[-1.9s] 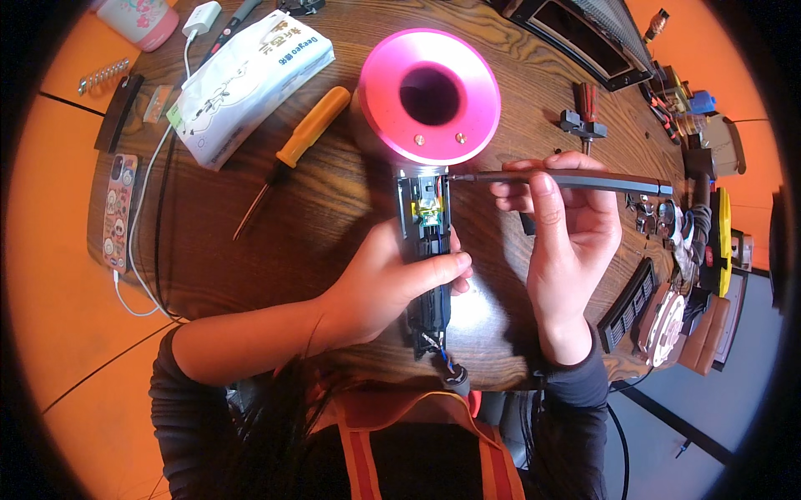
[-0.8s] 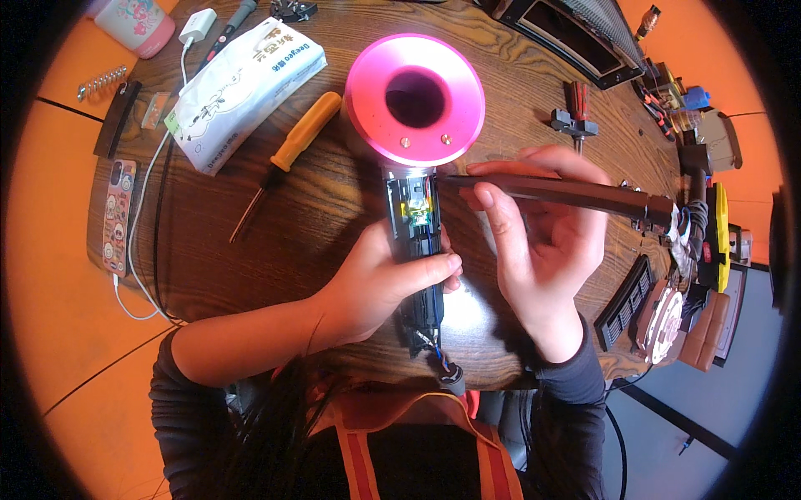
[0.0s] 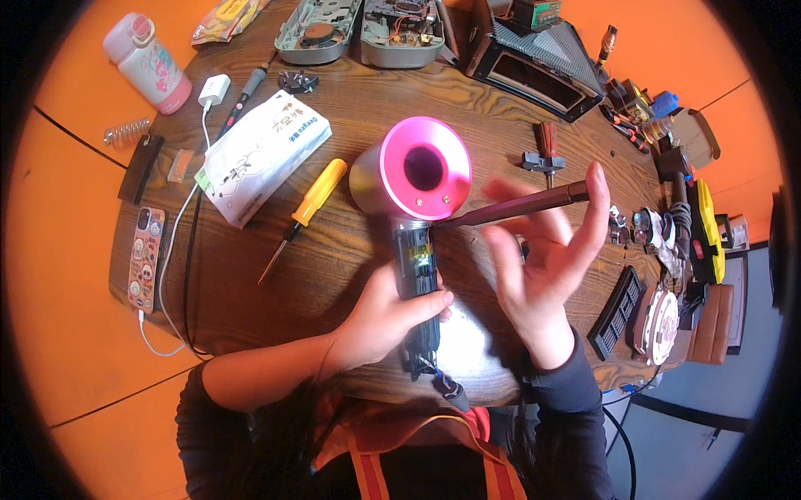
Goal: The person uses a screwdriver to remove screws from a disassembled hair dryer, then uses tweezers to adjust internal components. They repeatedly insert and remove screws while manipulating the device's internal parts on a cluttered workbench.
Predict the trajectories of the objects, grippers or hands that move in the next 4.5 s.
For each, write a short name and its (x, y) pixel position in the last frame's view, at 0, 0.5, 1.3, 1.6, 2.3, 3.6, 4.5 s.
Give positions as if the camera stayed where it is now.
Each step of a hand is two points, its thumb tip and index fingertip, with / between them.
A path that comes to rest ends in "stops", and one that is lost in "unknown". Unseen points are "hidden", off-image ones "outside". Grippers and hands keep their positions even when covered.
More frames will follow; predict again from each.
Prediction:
pink and gray hair dryer: (412, 222) (419, 241) (426, 249) (428, 247) (431, 255) (428, 251) (420, 239)
gray precision screwdriver: (521, 206) (507, 327) (549, 241) (552, 261) (553, 271) (554, 261) (537, 277)
left hand: (446, 298)/(439, 285) (451, 312)/(446, 295) (458, 326)/(446, 310) (457, 327)/(447, 310) (459, 333)/(451, 322) (455, 334)/(448, 314) (455, 318)/(443, 314)
right hand: (492, 228)/(602, 166) (511, 261)/(529, 238) (483, 251)/(631, 223) (493, 245)/(647, 232) (488, 268)/(546, 252) (530, 261)/(658, 247) (520, 298)/(633, 286)

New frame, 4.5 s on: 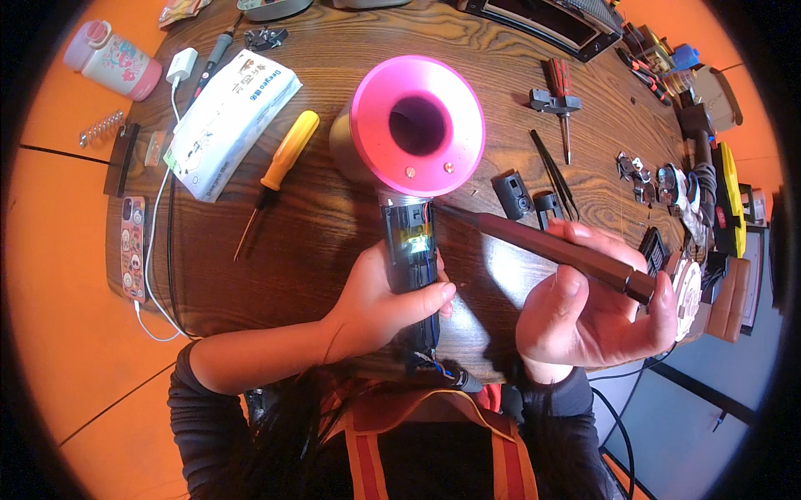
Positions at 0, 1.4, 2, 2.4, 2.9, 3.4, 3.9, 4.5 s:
gray precision screwdriver: (551, 247) (523, 241) (503, 248) (500, 241) (506, 242) (505, 236) stops
left hand: (452, 289)/(440, 282) (426, 280)/(412, 257) (420, 284)/(405, 261) (424, 284)/(406, 262) (424, 285)/(406, 262) (427, 285)/(411, 262) stops
right hand: (528, 272)/(678, 275) (531, 263)/(553, 245) (510, 262)/(522, 253) (508, 257)/(513, 242) (511, 252)/(517, 235) (523, 245)/(525, 229) (527, 248)/(528, 232) (511, 247)/(513, 235)

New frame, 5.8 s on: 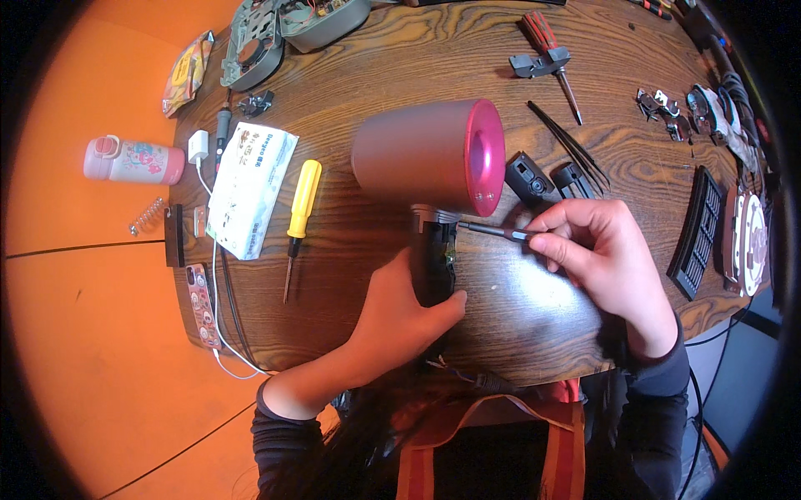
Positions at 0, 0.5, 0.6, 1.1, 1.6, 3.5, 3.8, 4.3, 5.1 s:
pink and gray hair dryer: (433, 207) (425, 205) (428, 205) (431, 210) (408, 206) (472, 229) (480, 232) (483, 234) (475, 223)
gray precision screwdriver: (526, 236) (515, 236) (520, 237) (524, 237) (513, 245) (628, 298) (597, 329) (581, 339) (578, 312)
left hand: (456, 292)/(439, 272) (455, 291)/(438, 271) (455, 291)/(438, 268) (457, 296)/(440, 275) (447, 295)/(430, 271) (488, 345)/(491, 306) (492, 348)/(495, 314) (492, 349)/(495, 316) (490, 335)/(488, 305)
right hand: (536, 248)/(536, 238) (530, 257)/(525, 235) (523, 255)/(520, 234) (559, 257)/(525, 234) (530, 262)/(514, 247) (555, 310)/(603, 225) (540, 332)/(576, 293) (537, 327)/(566, 283) (527, 293)/(558, 255)

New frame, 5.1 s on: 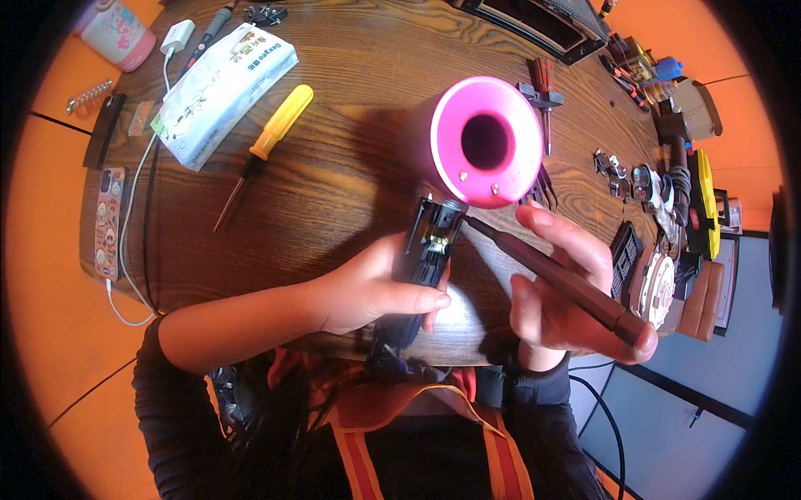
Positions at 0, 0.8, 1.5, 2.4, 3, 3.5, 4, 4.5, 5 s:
pink and gray hair dryer: (453, 197) (453, 201) (447, 191) (393, 157) (388, 157) (385, 157) (378, 152) stops
gray precision screwdriver: (561, 278) (557, 258) (552, 256) (485, 178) (479, 252) (471, 279) (557, 231) (527, 246) (528, 255)
left hand: (447, 303)/(442, 277) (449, 300)/(443, 280) (448, 291)/(444, 267) (430, 256)/(422, 233) (430, 257)/(420, 231) (427, 254)/(418, 227) (424, 252)/(416, 221) stops
right hand: (514, 259)/(553, 229) (510, 260)/(544, 203) (502, 244)/(628, 269) (466, 180)/(473, 171) (448, 255)/(452, 242) (453, 274)/(448, 248) (620, 205)/(579, 198) (556, 243)/(562, 229) (563, 252)/(566, 237)

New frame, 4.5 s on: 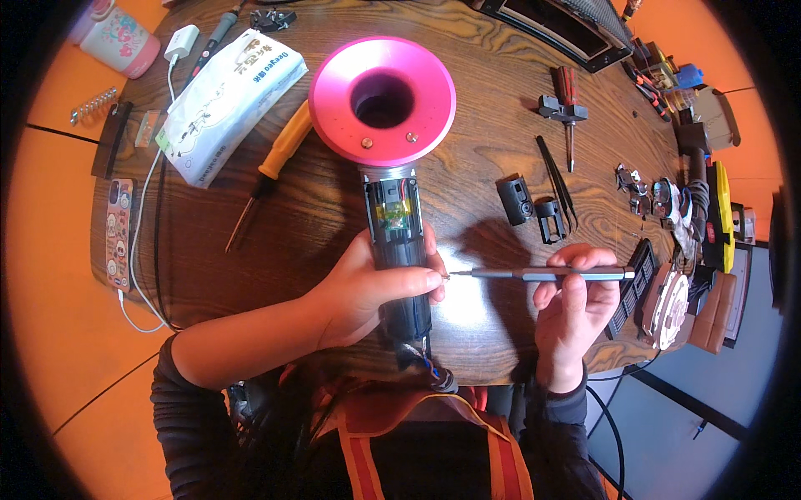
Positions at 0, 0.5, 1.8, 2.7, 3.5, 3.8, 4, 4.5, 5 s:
pink and gray hair dryer: (389, 170) (390, 170) (400, 170) (447, 173) (453, 177) (454, 177) (448, 179) (450, 182) (461, 205)
gray precision screwdriver: (544, 274) (545, 284) (509, 301) (466, 265) (477, 251) (572, 314) (587, 336) (592, 266) (557, 333)
left hand: (438, 284)/(429, 243) (439, 284)/(430, 243) (444, 280)/(437, 244) (465, 292)/(459, 245) (468, 293)/(457, 242) (467, 290)/(450, 252) (467, 291)/(446, 262) (464, 304)/(453, 283) (456, 324)/(440, 294)
right hand: (574, 274)/(581, 258) (581, 285)/(585, 267) (476, 294)/(483, 273) (468, 245)/(432, 200) (462, 230)/(456, 210) (514, 243)/(501, 226) (711, 303)/(609, 216) (632, 282)/(657, 263) (571, 396)/(627, 363)

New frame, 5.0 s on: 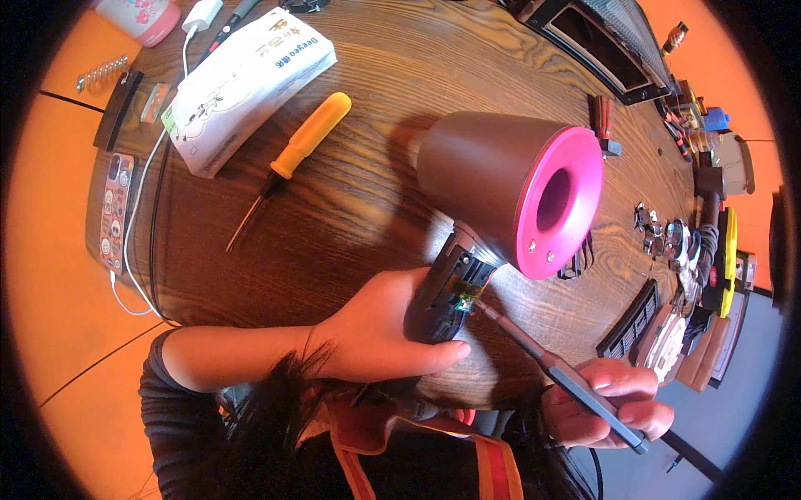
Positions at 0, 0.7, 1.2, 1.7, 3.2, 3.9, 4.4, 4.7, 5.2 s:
pink and gray hair dryer: (486, 231) (497, 244) (495, 244) (497, 249) (494, 248) (497, 256) stops
gray precision screwdriver: (566, 377) (558, 382) (553, 375) (551, 377) (546, 384) stops
left hand: (466, 355)/(451, 319) (452, 361)/(447, 335) (450, 360)/(446, 335) (450, 365)/(445, 342) (451, 362)/(449, 331) (455, 379)/(453, 330) stops
right hand: (570, 441)/(625, 413) (568, 434)/(612, 422) (561, 415)/(616, 406) (548, 422)/(607, 412) (548, 449)/(602, 430) (553, 451)/(603, 430) (555, 449)/(603, 426) (550, 451)/(600, 430) (549, 456)/(599, 434)

